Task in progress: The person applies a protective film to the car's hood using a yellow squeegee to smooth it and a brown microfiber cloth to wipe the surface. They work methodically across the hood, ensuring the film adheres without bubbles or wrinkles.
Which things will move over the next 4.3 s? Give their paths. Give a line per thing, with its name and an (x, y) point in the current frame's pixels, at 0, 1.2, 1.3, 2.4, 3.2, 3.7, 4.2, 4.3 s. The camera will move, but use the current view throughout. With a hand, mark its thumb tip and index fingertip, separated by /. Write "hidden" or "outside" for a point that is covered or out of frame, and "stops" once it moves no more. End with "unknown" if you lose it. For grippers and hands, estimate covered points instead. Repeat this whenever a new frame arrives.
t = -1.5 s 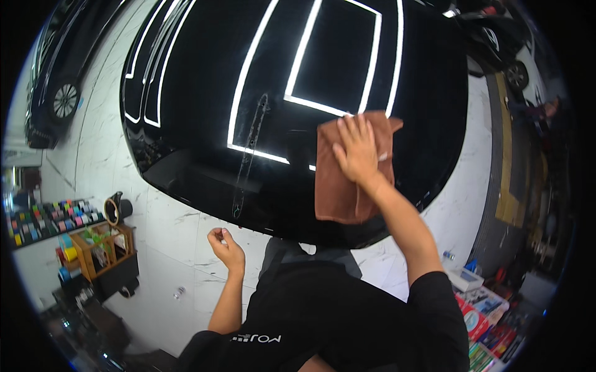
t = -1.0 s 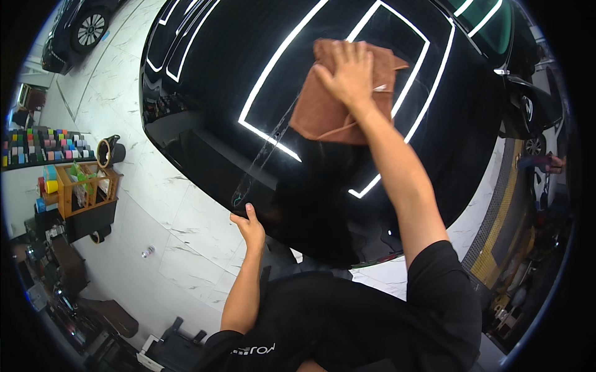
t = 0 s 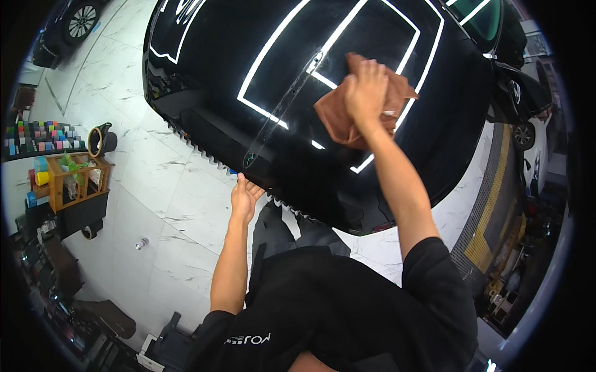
brown microfiber cloth: (363, 104) (300, 151) (303, 173) (382, 170) stops
left hand: (239, 171)/(256, 171) (252, 157)/(251, 154) (250, 156)/(250, 153) (289, 139)/(266, 116) (290, 152)/(260, 133) (287, 131)/(261, 112) (276, 138)/(263, 122) (277, 140)/(265, 124)
right hand: (352, 81)/(362, 64) (278, 152)/(267, 137) (283, 187)/(269, 177) (378, 156)/(397, 145) stops

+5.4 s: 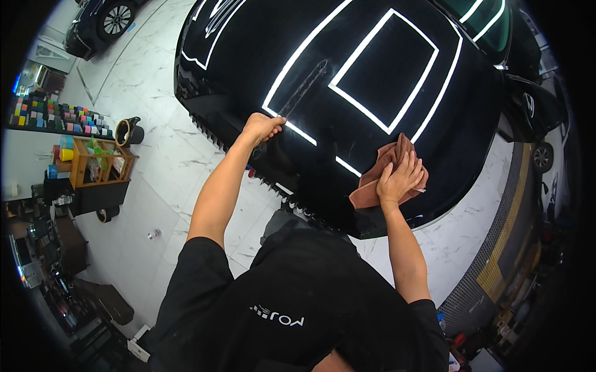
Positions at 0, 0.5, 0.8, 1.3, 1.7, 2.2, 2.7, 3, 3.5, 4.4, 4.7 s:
left hand: (283, 121)/(278, 131) (273, 135)/(270, 142) (275, 135)/(270, 141) (273, 136)/(267, 141) (272, 138)/(266, 143) (274, 140)/(267, 146) (275, 133)/(269, 139) (273, 135)/(268, 141) (267, 142)/(260, 148) stops

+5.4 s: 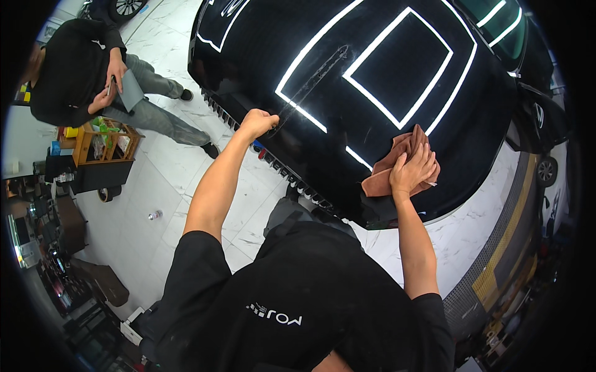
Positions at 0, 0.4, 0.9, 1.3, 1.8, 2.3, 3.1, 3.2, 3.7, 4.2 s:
left hand: (275, 120)/(271, 126) (268, 138)/(264, 144) (274, 132)/(268, 134) (276, 131)/(269, 135) (276, 134)/(269, 134) (279, 127)/(267, 138) (275, 141)/(276, 149) (274, 139)/(276, 146) (262, 130)/(266, 131) (259, 133)/(263, 134)

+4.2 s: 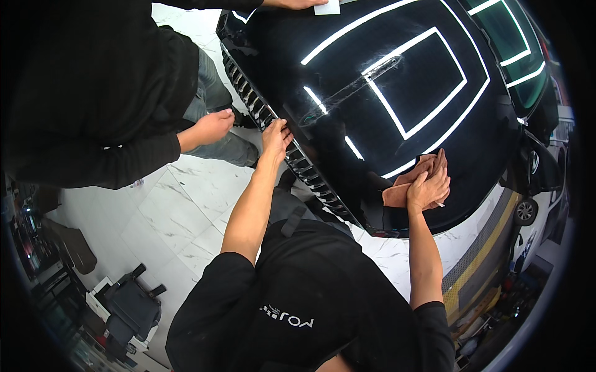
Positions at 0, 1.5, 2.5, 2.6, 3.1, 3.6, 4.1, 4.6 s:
brown microfiber cloth: (418, 181) (417, 181) (341, 171) (328, 159) (291, 197) (292, 134) (257, 201) (308, 237)
left hand: (282, 117)/(284, 119) (293, 117)/(293, 133) (263, 146)/(272, 158) (246, 185)/(250, 185) (213, 207)/(218, 212) (213, 217)/(215, 217) (213, 186)/(216, 181) (313, 152)/(306, 114)
right hand: (425, 172)/(443, 166) (423, 171)/(441, 166) (327, 170)/(326, 152) (311, 158)/(311, 140) (283, 188)/(282, 181) (297, 130)/(307, 119) (263, 179)/(272, 182) (316, 227)/(317, 238)

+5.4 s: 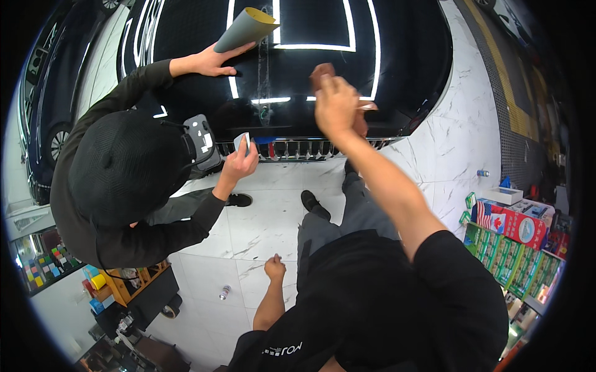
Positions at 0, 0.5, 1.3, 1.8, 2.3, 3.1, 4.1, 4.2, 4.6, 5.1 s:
brown microfiber cloth: (337, 98) (309, 188) (408, 115) (359, 132) (394, 109) (404, 92) stops
left hand: (278, 251)/(282, 257) (279, 243)/(285, 238) (274, 215)/(277, 222) (341, 189)/(341, 175) (466, 166)/(463, 157) (468, 134)/(467, 125) (467, 140)/(470, 128) (466, 140)/(468, 127) (471, 140)/(473, 129) (478, 145)/(477, 130)
right hand: (320, 95)/(321, 78) (299, 170)/(298, 156) (403, 109)/(416, 97) (335, 132)/(357, 117) (380, 115)/(386, 88) (393, 94)/(393, 71) stops

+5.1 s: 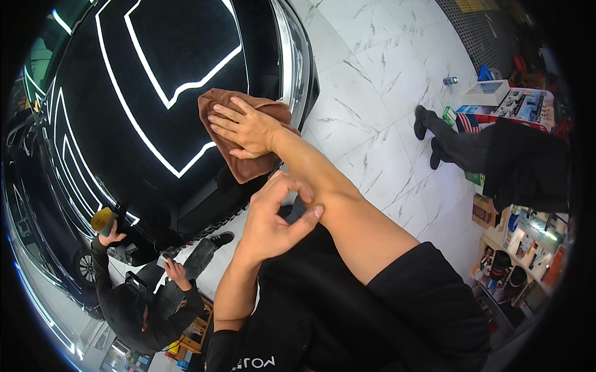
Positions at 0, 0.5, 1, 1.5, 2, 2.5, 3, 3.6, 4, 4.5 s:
brown microfiber cloth: (244, 132) (244, 131) (247, 128) (253, 123) (259, 121) (260, 117) (260, 114) (246, 179) (228, 227) (222, 246)
left hand: (316, 211)/(307, 188) (320, 209)/(310, 184) (332, 190)/(317, 180) (349, 154)/(331, 144) (346, 127)/(335, 124) (340, 130)/(338, 128) (323, 152)/(316, 128) (246, 192)/(247, 184) (229, 224)/(237, 218) (219, 255)/(220, 247)
right hand: (230, 152)/(214, 128) (231, 151)/(215, 128) (236, 150)/(218, 124) (249, 132)/(227, 109) (246, 127)/(229, 105) (250, 120)/(227, 100) (250, 118)/(229, 98) (232, 170)/(226, 167) (208, 239)/(214, 226) (216, 246)/(211, 233)

